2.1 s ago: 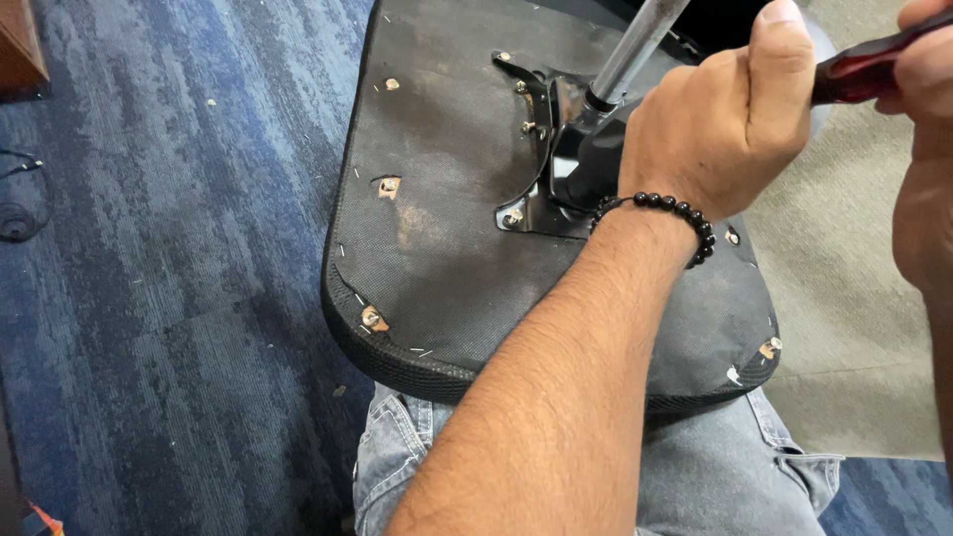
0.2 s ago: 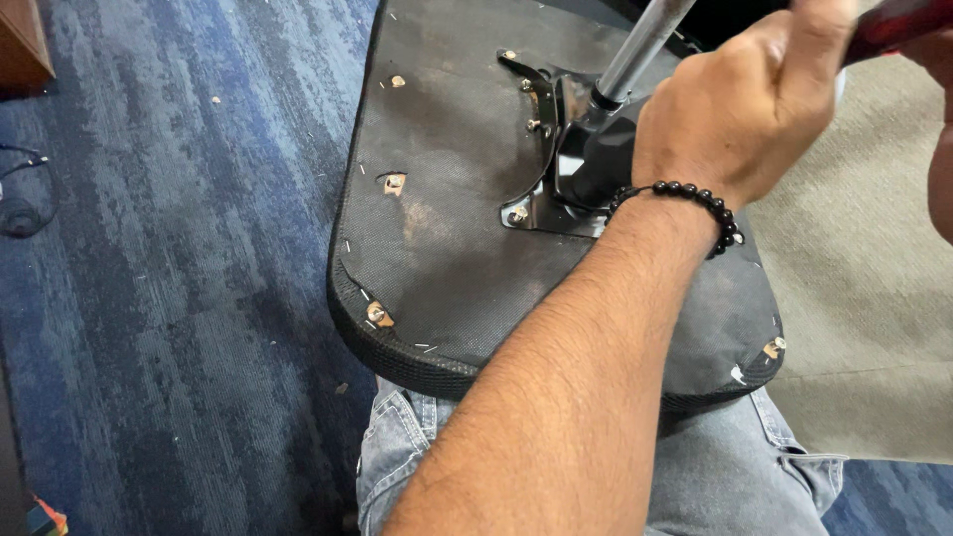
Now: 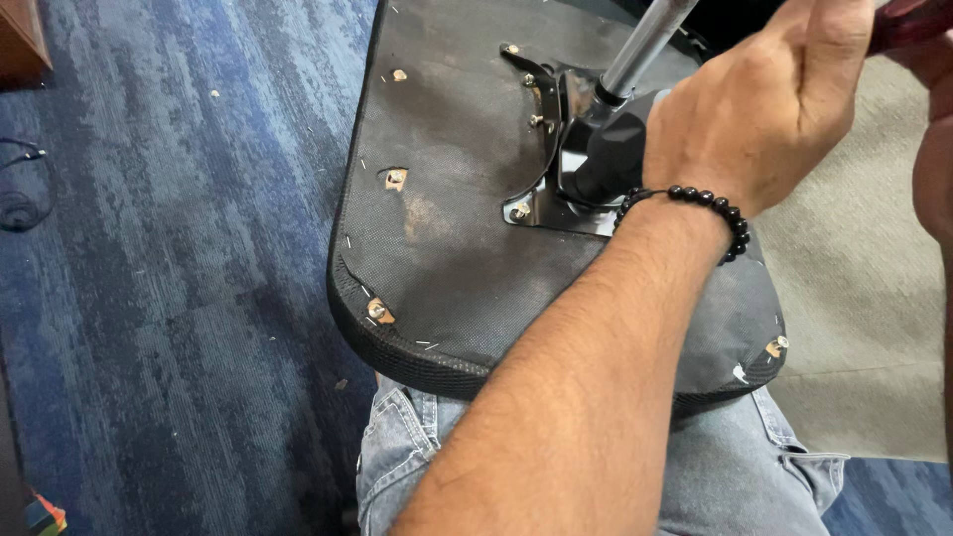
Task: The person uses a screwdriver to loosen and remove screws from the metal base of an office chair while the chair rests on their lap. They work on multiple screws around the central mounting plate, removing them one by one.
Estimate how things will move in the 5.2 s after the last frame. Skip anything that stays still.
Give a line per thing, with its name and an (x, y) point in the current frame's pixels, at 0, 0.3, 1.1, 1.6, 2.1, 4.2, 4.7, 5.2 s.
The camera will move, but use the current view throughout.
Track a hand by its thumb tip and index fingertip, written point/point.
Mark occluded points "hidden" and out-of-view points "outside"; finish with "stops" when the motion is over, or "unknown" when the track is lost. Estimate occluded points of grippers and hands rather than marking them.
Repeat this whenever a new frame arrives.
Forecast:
red and black screwdriver: (896, 25) (896, 13) (897, 14) (859, 41) (886, 23) (899, 6) (866, 5) outside
left hand: (860, 11)/(841, 26) outside/(812, 67) outside/(818, 74) (909, 67)/(780, 96) (892, 71)/(795, 99) (847, 22)/(810, 81) outside/(813, 55) (849, 21)/(801, 83)
right hand: outside/(921, 44) outside/(909, 50) outside/(917, 47) outside/(926, 14) outside/(941, 13) unknown

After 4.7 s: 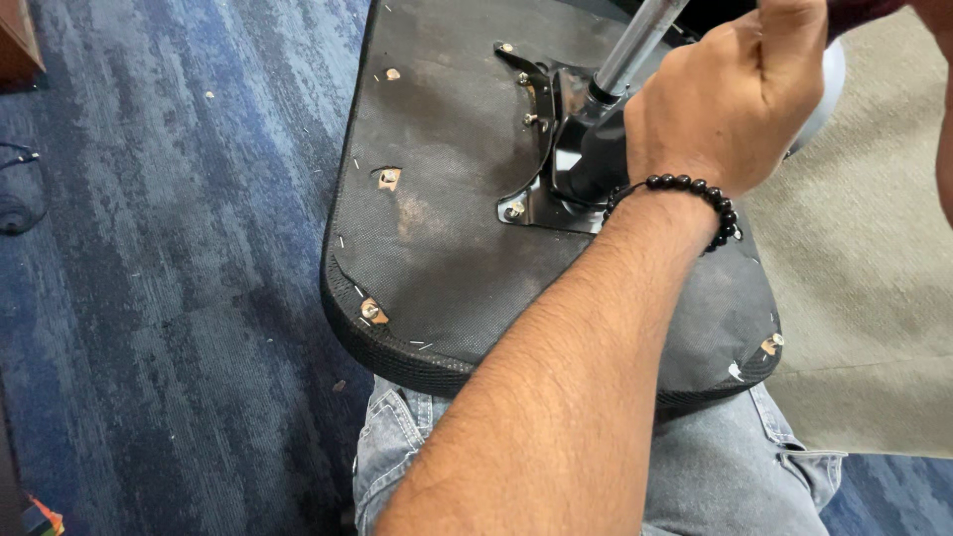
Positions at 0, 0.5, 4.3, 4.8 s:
red and black screwdriver: (852, 12) outside hidden (869, 79)
left hand: outside/(802, 61) (834, 28)/(791, 88) (848, 1)/(804, 85) (801, 43)/(803, 93)

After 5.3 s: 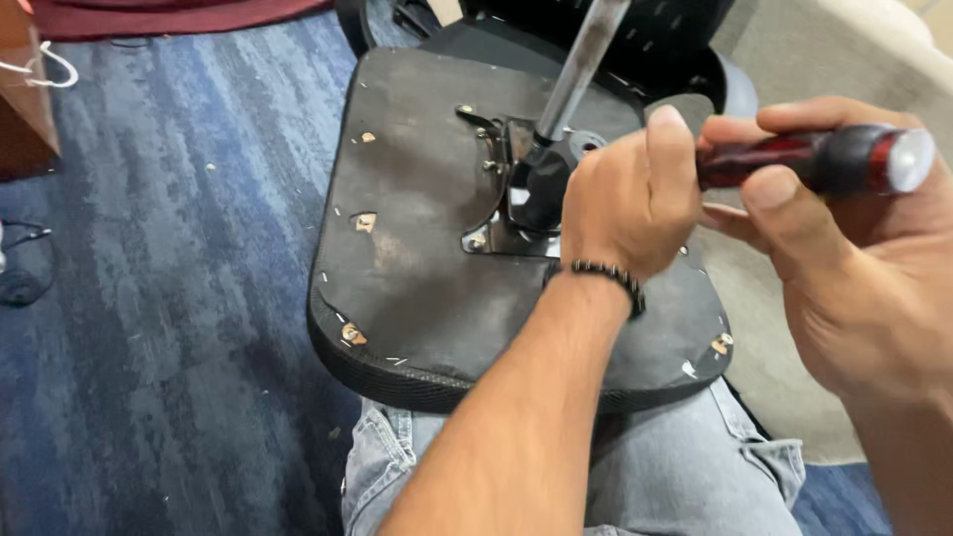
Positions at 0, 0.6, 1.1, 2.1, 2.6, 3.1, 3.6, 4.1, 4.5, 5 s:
red and black screwdriver: (752, 159) (669, 323) (635, 362) (626, 368) (623, 364) (630, 374) (623, 318) (621, 338) (624, 344) (622, 322)
left hand: (670, 120)/(686, 172) (625, 259)/(600, 277) (611, 275)/(582, 270) (586, 251)/(576, 254) (584, 251)/(579, 259) (601, 256)/(596, 261) (578, 244)/(582, 251) (578, 247)/(581, 256) stops
right hand: (770, 186)/(780, 127) (674, 359)/(686, 322) (613, 366)/(625, 368) (627, 332)/(626, 383) (623, 325)/(613, 377) (626, 339)/(631, 354) (644, 305)/(683, 343) (620, 311)/(624, 342) (635, 309)/(629, 349) (636, 310)/(629, 326)

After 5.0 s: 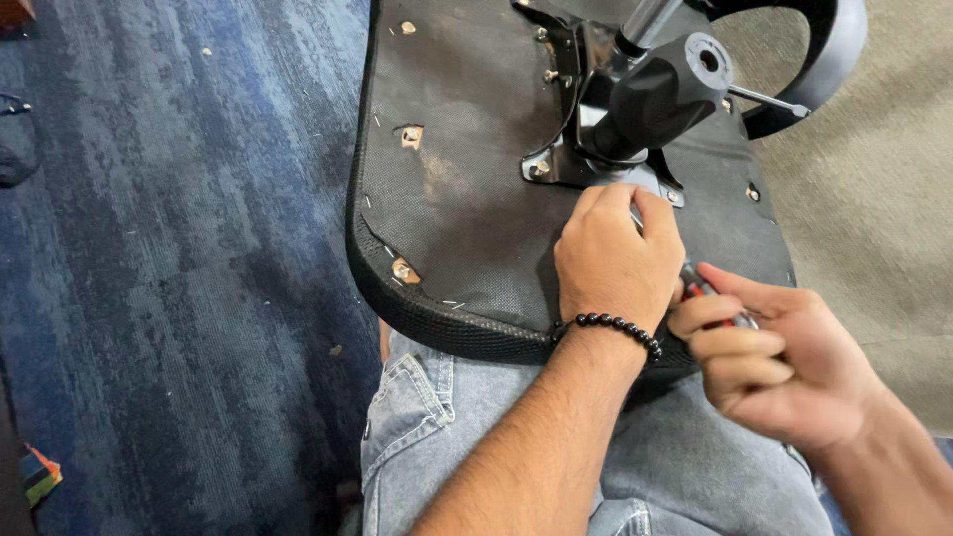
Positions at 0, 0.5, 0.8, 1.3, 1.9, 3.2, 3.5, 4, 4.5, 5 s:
red and black screwdriver: (694, 283) (680, 274) (679, 284) (734, 285) (716, 178) (698, 103) (695, 100) (676, 80) (674, 82) (674, 96)
left hand: (646, 190)/(645, 203) (612, 176)/(609, 183) (556, 160)/(540, 138) (588, 191)/(563, 160) (582, 212)/(560, 164) (561, 189)/(563, 172) (575, 182)/(566, 175) (574, 178)/(560, 173) (578, 175)/(570, 166) (583, 177)/(575, 155)
right hand: (709, 271)/(704, 288) (711, 275)/(691, 284) (698, 276)/(673, 310) (760, 300)/(729, 285) (772, 177)/(782, 138) (764, 68)/(785, 10) (756, 65)/outside (713, 50)/outside (719, 40)/outside (701, 85)/outside

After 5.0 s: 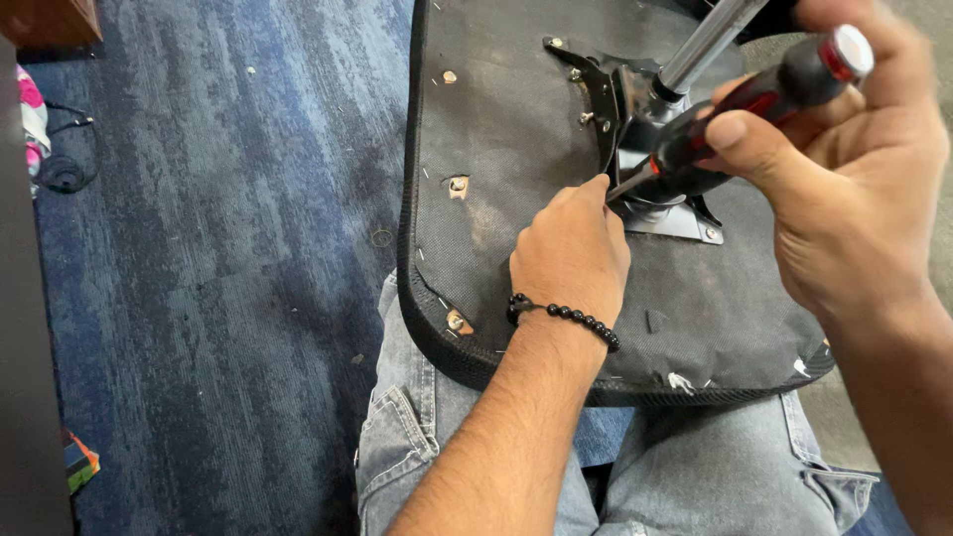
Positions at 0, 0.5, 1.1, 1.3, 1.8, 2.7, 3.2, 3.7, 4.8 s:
left hand: (610, 206)/(602, 183) (609, 202)/(610, 191) (618, 198)/(615, 177) (614, 206)/(611, 179) (616, 199)/(611, 183) (628, 195)/(613, 182) (627, 204)/(617, 198) (620, 205)/(612, 191) (626, 202)/(613, 203)
right hand: (734, 129)/(790, 46) (724, 152)/(736, 96) (700, 143)/(718, 90) (723, 156)/(725, 96) (710, 153)/(711, 115) (692, 146)/(700, 117) (708, 136)/(718, 105) (709, 139)/(714, 112) (718, 138)/(722, 107)

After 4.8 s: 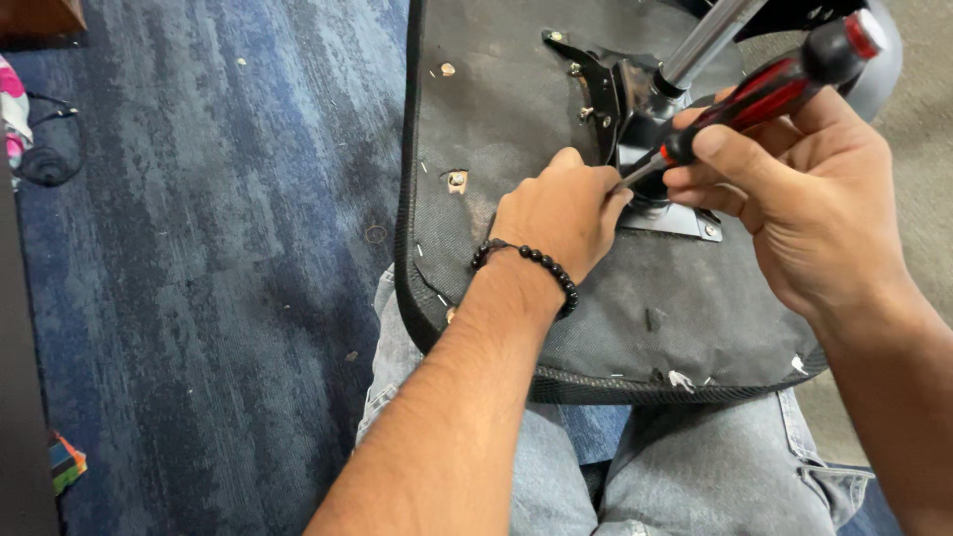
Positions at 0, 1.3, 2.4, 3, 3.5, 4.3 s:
left hand: (625, 196)/(611, 197) (644, 187)/(616, 182) (657, 190)/(625, 177) (656, 183)/(635, 175) (650, 181)/(630, 172) (655, 180)/(621, 189)
right hand: (719, 131)/(722, 99) (699, 136)/(705, 102) (689, 145)/(692, 142) (707, 145)/(716, 117) (724, 149)/(733, 91) (719, 126)/(728, 98)

